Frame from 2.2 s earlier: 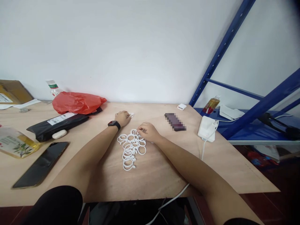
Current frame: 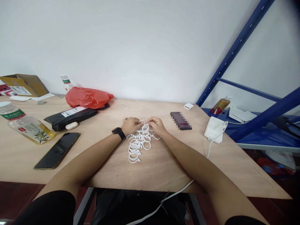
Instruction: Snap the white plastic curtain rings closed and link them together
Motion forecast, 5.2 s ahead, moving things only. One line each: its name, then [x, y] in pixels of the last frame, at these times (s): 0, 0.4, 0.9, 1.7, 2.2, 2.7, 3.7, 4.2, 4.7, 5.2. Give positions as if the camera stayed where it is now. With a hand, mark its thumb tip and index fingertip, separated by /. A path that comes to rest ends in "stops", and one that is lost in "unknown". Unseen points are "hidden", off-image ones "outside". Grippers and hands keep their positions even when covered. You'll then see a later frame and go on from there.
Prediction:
white plastic curtain ring: [143, 122] [142, 123] [142, 121] [145, 119] [145, 120] [143, 121] [145, 119] [151, 120] [146, 124] [145, 122]
left hand: [143, 124]/[141, 125] [144, 124]/[141, 126] [144, 125]/[143, 122] [147, 128]/[146, 120] [145, 124]/[146, 121] [144, 123]/[142, 122] [143, 122]/[143, 118] [141, 163]/[150, 139] [144, 148]/[148, 137] [142, 134]/[144, 128]
right hand: [148, 122]/[147, 123] [149, 119]/[148, 119] [149, 120]/[148, 116] [148, 120]/[146, 116] [147, 120]/[145, 119] [145, 121]/[143, 121] [147, 120]/[145, 117] [150, 121]/[147, 119] [146, 124]/[143, 123] [146, 123]/[144, 122]

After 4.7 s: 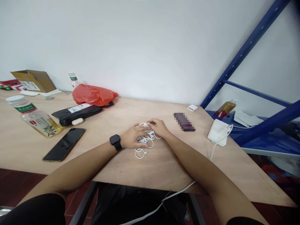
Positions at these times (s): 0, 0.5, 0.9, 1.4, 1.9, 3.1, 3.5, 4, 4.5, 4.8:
white plastic curtain ring: [150, 123] [149, 121] [148, 122] [151, 120] [156, 114] [154, 118] stops
left hand: [147, 147]/[151, 137] [146, 133]/[147, 127] [143, 129]/[144, 124] [143, 129]/[144, 125] [142, 128]/[142, 124] [142, 128]/[143, 129] [143, 127]/[144, 122] [141, 125]/[143, 122] [136, 126]/[141, 126] [136, 126]/[141, 127]
right hand: [149, 124]/[147, 122] [150, 123]/[147, 121] [151, 124]/[148, 123] [157, 119]/[153, 120] [161, 117]/[158, 114] [148, 128]/[146, 128] [148, 125]/[145, 123] [146, 125]/[143, 124] [143, 128]/[142, 126] [142, 129]/[142, 129]

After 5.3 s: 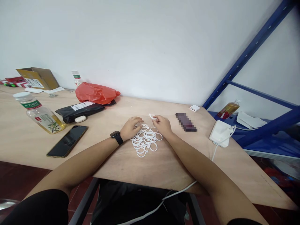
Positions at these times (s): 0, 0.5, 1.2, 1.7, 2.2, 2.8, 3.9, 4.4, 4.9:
white plastic curtain ring: hidden [144, 127] [146, 127] [146, 127] [149, 120] [153, 120] stops
white plastic curtain ring: hidden hidden hidden hidden hidden [143, 134] [144, 130] [145, 128] [146, 128]
left hand: [142, 125]/[144, 122] [140, 128]/[144, 127] [145, 128]/[145, 131] [145, 128]/[143, 132] [145, 128]/[145, 122] [147, 135]/[147, 133] [144, 128]/[143, 128] stops
right hand: [153, 120]/[152, 118] [150, 129]/[144, 127] [150, 127]/[147, 127] [151, 127]/[148, 128] [154, 120]/[152, 119] [153, 123]/[151, 123] [156, 117]/[156, 117] [148, 126]/[144, 125] [148, 127]/[144, 127]

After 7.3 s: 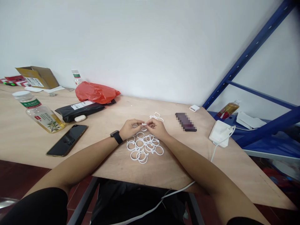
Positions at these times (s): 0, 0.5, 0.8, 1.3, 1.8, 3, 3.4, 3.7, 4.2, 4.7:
white plastic curtain ring: [144, 126] [142, 125] [141, 126] [150, 118] [148, 116] stops
white plastic curtain ring: hidden hidden hidden [156, 134] [156, 133] [145, 128] [146, 130] [151, 125] [153, 120] hidden
left hand: [143, 125]/[145, 123] [139, 125]/[143, 125] [138, 125]/[142, 125] [133, 124]/[136, 124] [138, 127]/[140, 127] [145, 129]/[145, 129] [147, 131]/[146, 132] [141, 124]/[141, 123] [143, 135]/[144, 133] [141, 136]/[142, 136]
right hand: [144, 125]/[146, 125] [144, 127]/[144, 127] [143, 128]/[142, 128] [153, 120]/[151, 118] [157, 130]/[154, 129] [147, 129]/[144, 128] [149, 129]/[147, 131] [154, 121]/[149, 118] [156, 120]/[152, 117] [150, 127]/[147, 125]

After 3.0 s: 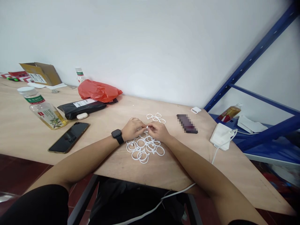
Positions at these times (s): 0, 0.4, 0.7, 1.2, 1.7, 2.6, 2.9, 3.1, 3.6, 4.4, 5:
white plastic curtain ring: [147, 128] [148, 130] [153, 125] [155, 121] hidden hidden hidden hidden hidden hidden hidden
white plastic curtain ring: hidden hidden hidden [143, 134] [142, 133] [145, 128] [145, 129] [145, 129] [144, 130] [145, 127] [144, 126]
left hand: [147, 129]/[146, 129] [149, 131]/[148, 132] [142, 124]/[143, 123] [145, 135]/[145, 133] [142, 136]/[143, 136] [143, 123]/[144, 124] [146, 129]/[147, 128] [145, 129]/[147, 128] [142, 130]/[144, 129] [143, 128]/[144, 127] [140, 127]/[145, 127]
right hand: [148, 129]/[146, 128] [151, 130]/[148, 131] [156, 122]/[151, 118] [157, 121]/[153, 117] [152, 127]/[148, 126] [148, 128]/[146, 128] [147, 129]/[148, 130] [147, 130]/[147, 131] [145, 131]/[147, 132] [146, 129]/[145, 128] [145, 129]/[146, 128]

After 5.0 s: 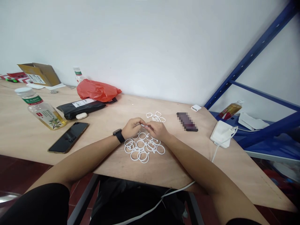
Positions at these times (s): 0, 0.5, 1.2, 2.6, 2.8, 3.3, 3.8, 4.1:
white plastic curtain ring: [143, 125] [156, 118] hidden hidden hidden hidden hidden hidden
white plastic curtain ring: hidden [142, 134] [146, 125] [152, 126] [154, 120] hidden hidden hidden
white plastic curtain ring: hidden hidden hidden [142, 131] [142, 131] [141, 130] [148, 125] [151, 125]
white plastic curtain ring: hidden hidden hidden [139, 130] [139, 130] [139, 128] [139, 125] [139, 123]
left hand: [140, 126]/[145, 126] [144, 136]/[146, 133] [144, 126]/[144, 125] [140, 126]/[142, 126] [140, 125]/[143, 125] [140, 123]/[142, 124] [139, 122]/[142, 121] [140, 124]/[143, 120]
right hand: [145, 127]/[145, 127] [156, 118]/[155, 116] [148, 126]/[146, 124] [155, 123]/[150, 123] [157, 119]/[153, 114] [143, 132]/[139, 129] [151, 124]/[148, 122] [154, 123]/[149, 120]

